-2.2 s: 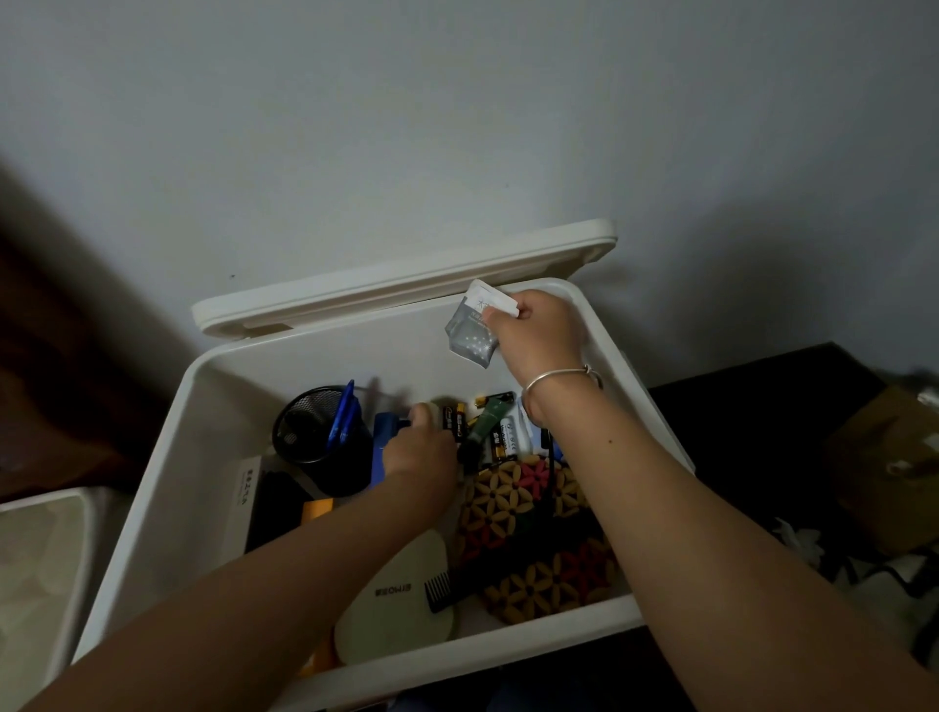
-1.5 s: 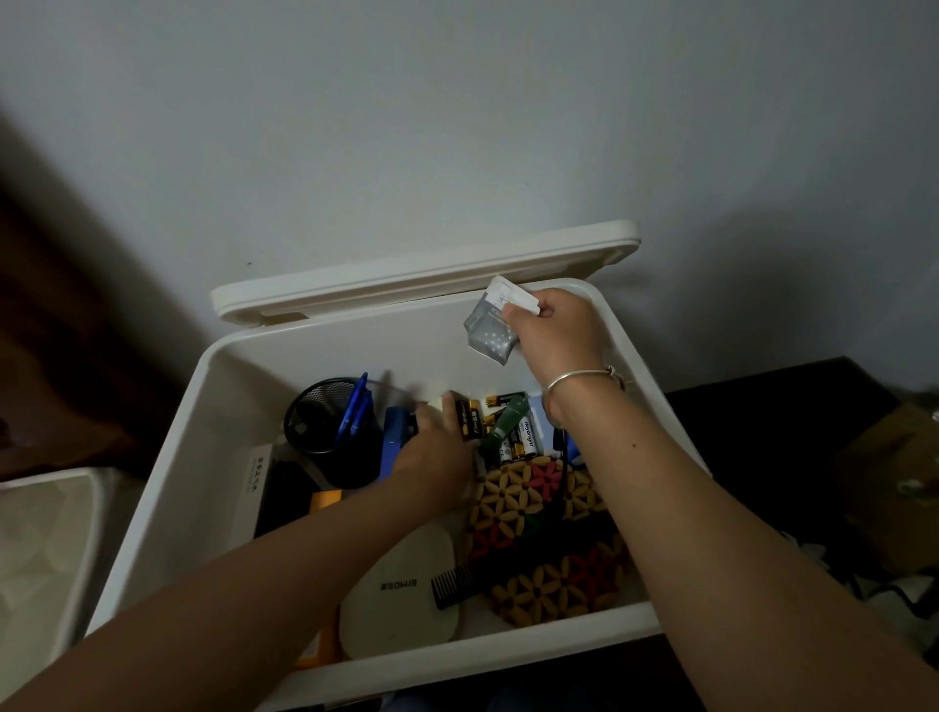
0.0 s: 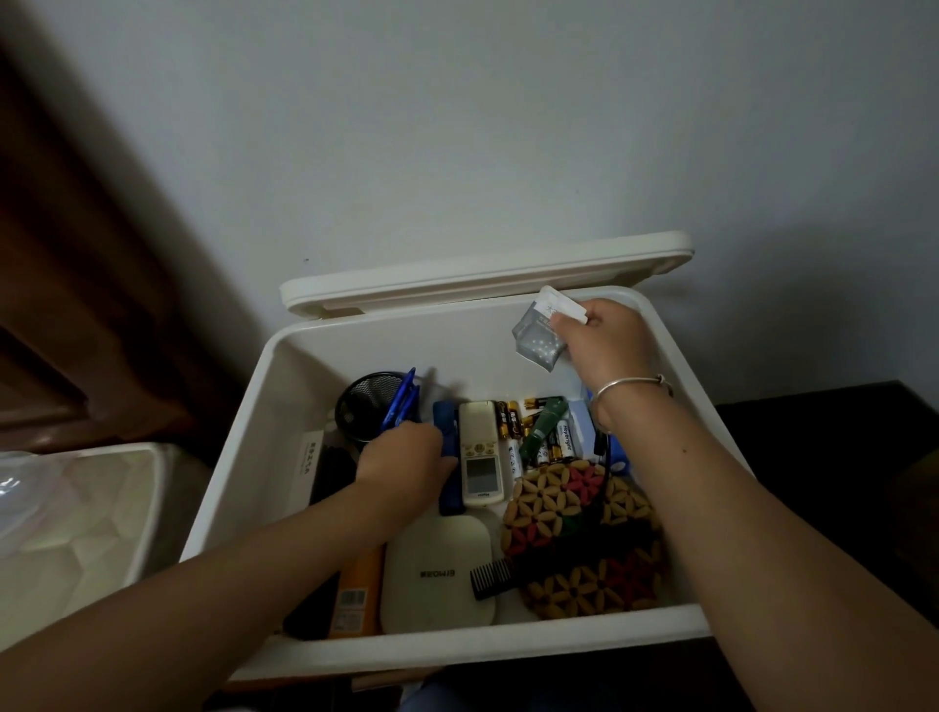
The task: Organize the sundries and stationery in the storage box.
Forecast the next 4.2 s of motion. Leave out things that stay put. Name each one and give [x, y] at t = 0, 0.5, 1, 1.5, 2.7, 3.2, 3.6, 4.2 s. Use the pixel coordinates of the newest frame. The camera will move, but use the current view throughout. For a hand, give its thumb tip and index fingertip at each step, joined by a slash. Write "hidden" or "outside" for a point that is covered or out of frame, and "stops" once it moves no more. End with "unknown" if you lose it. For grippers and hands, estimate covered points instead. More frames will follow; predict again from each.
small clear packet with white label: [544, 327] [544, 329] [542, 329] [521, 340] [464, 425] hidden hidden hidden
black mesh pen holder with blue pens: [377, 410] [389, 418] stops
left hand: [453, 448]/[432, 461] [399, 430]/[389, 428] [394, 448]/[386, 435] [392, 433]/[380, 432] [457, 411]/[450, 410] [396, 456]/[399, 451] [427, 481]/[429, 490] [451, 461]/[433, 474]
right hand: [560, 314]/[553, 321] [563, 317]/[556, 323] [561, 316]/[557, 330] [531, 327]/[529, 333] [451, 375]/[471, 372] [629, 328]/[664, 330] [646, 335]/[664, 335] [635, 347]/[656, 337]

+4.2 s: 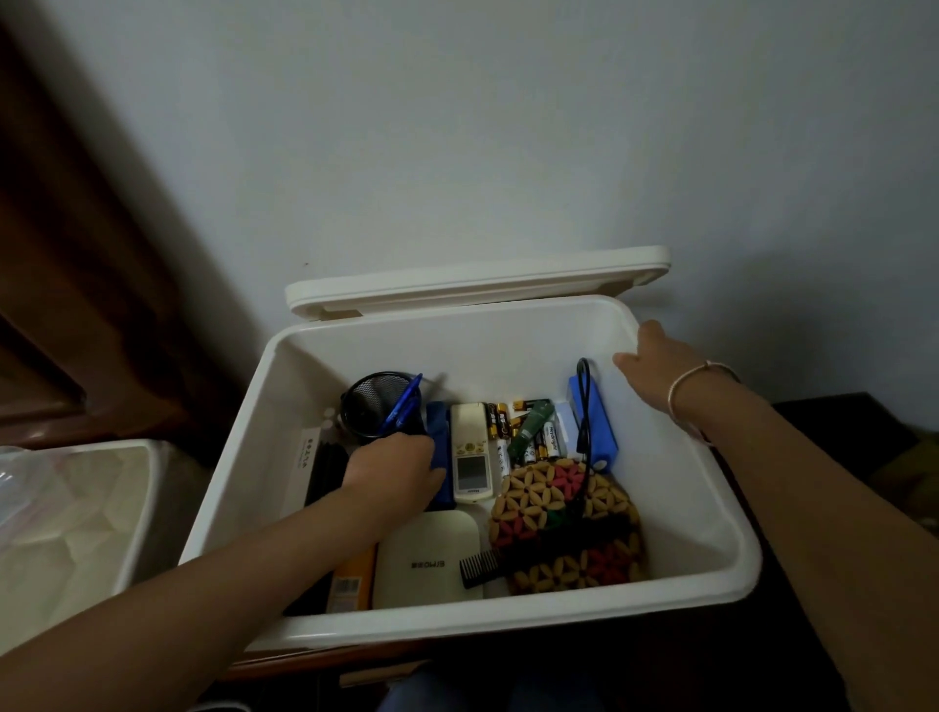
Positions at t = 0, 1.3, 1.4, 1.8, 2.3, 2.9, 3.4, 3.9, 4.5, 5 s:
dark green tube: [530, 429] [425, 538] [418, 549] [424, 540] stops
light blue and white card box: [566, 426] [566, 426] [566, 426] [566, 426] [566, 426] [566, 426] [566, 426] [566, 422] [530, 414] [517, 542]
left hand: [443, 458]/[426, 469] [431, 553]/[412, 533] [451, 543]/[422, 524] [537, 410]/[541, 390] [512, 419]/[523, 404] [504, 424]/[525, 394] [516, 416]/[519, 406] [573, 419]/[573, 396] [527, 403]/[519, 389] [536, 426]/[532, 411]

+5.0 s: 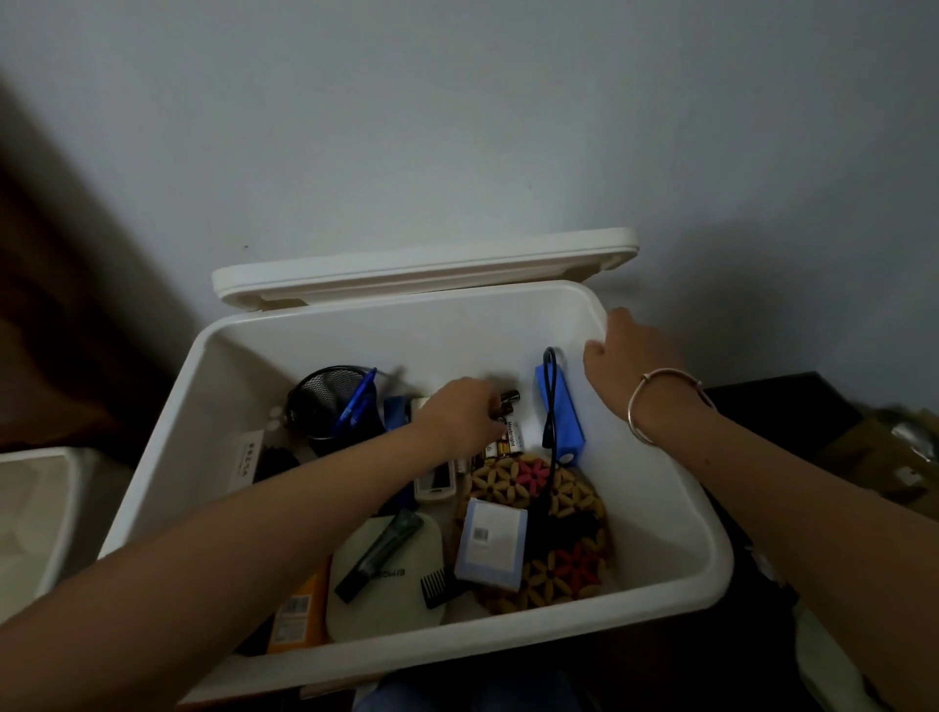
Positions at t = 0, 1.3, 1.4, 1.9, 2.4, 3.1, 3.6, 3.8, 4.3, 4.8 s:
white battery: [514, 437] [514, 437] [514, 437] [514, 437] hidden hidden [518, 419] [518, 421] [522, 432] [530, 454]
left hand: [501, 420]/[496, 404] [494, 392]/[504, 383] [500, 385]/[505, 378] [515, 411]/[508, 414] [527, 427]/[519, 405] [528, 430]/[516, 427] [519, 433]/[514, 430] [520, 436]/[514, 429] [518, 436]/[509, 425] [526, 457]/[527, 440]
right hand: [591, 335]/[604, 333] [579, 335]/[595, 333] [577, 335]/[593, 332] [576, 334]/[592, 331] [576, 334]/[590, 331] [578, 332]/[591, 332] [578, 333]/[590, 332] [578, 332]/[592, 333] [591, 351]/[600, 356] [592, 352]/[605, 354]

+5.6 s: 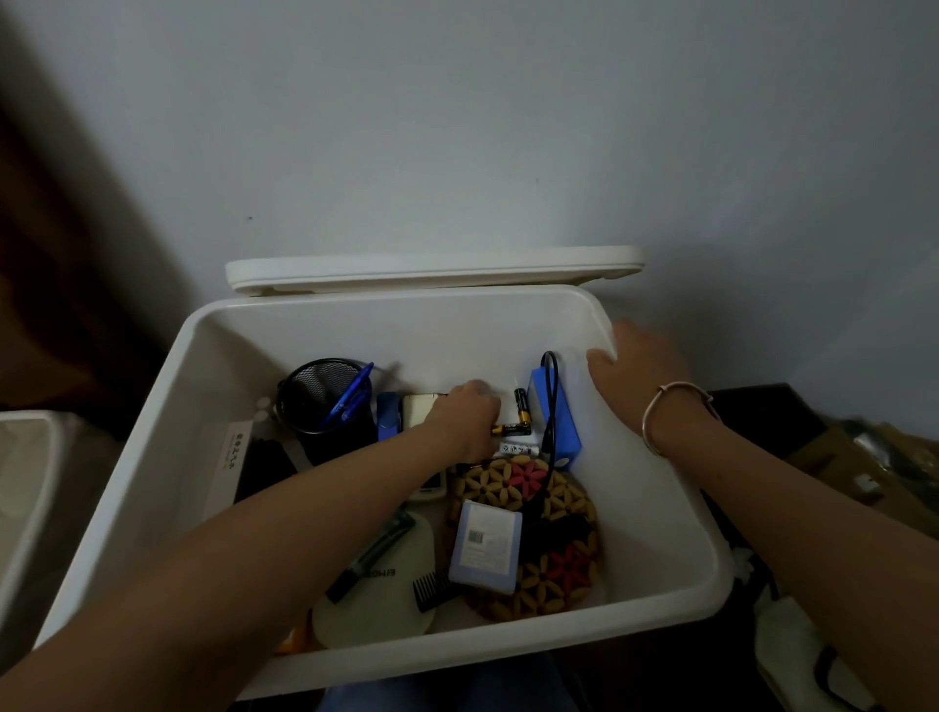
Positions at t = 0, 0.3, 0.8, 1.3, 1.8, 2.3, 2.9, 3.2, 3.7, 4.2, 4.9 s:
left hand: [500, 436]/[490, 412] [491, 438]/[494, 409] [497, 419]/[511, 405] [502, 427]/[518, 411] [522, 402]/[525, 392] [525, 409]/[524, 396] [492, 428]/[496, 410] [499, 422]/[502, 412] [507, 443]/[506, 410] [522, 439]/[496, 401] [487, 448]/[489, 446]

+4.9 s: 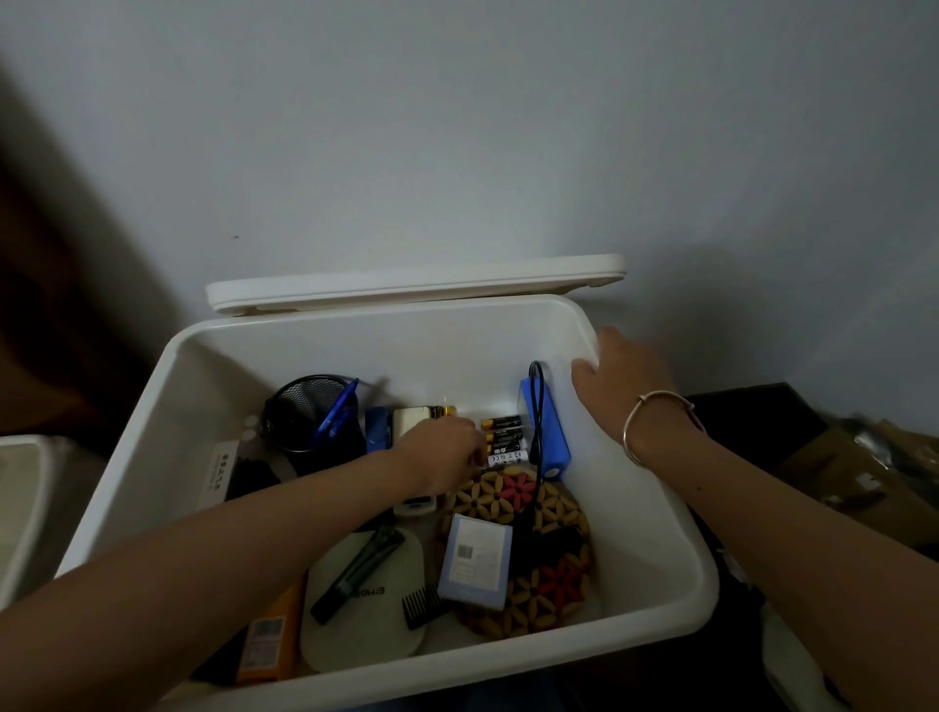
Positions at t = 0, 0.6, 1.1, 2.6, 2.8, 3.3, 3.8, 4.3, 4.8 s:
left hand: [477, 460]/[480, 458] [462, 460]/[480, 458] [487, 458]/[489, 455] [488, 420]/[491, 412] [501, 419]/[508, 403] [467, 421]/[471, 426] [470, 453]/[479, 455] [475, 420]/[494, 407] [446, 412]/[449, 409]

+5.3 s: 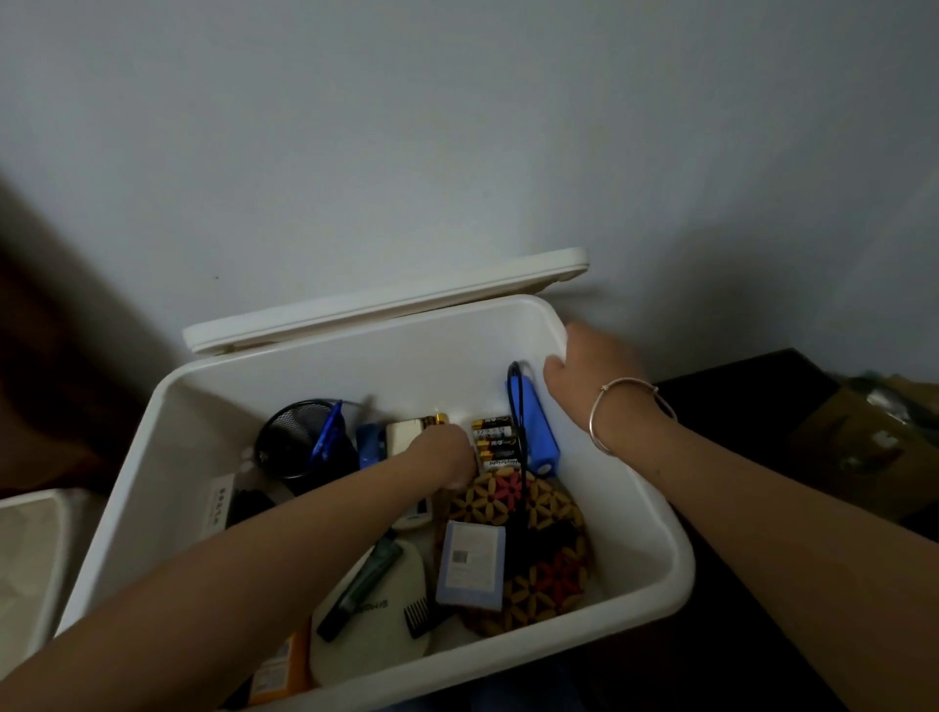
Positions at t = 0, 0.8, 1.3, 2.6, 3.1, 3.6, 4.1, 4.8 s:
black and gold battery: hidden hidden [472, 424] [486, 409] [474, 409] [486, 414] stops
left hand: [449, 456]/[449, 473] [468, 457]/[459, 457] [465, 434]/[459, 419] [483, 414]/[492, 400] [472, 408]/[488, 392] [460, 462]/[459, 463] [468, 462]/[466, 460] [440, 427]/[440, 419]

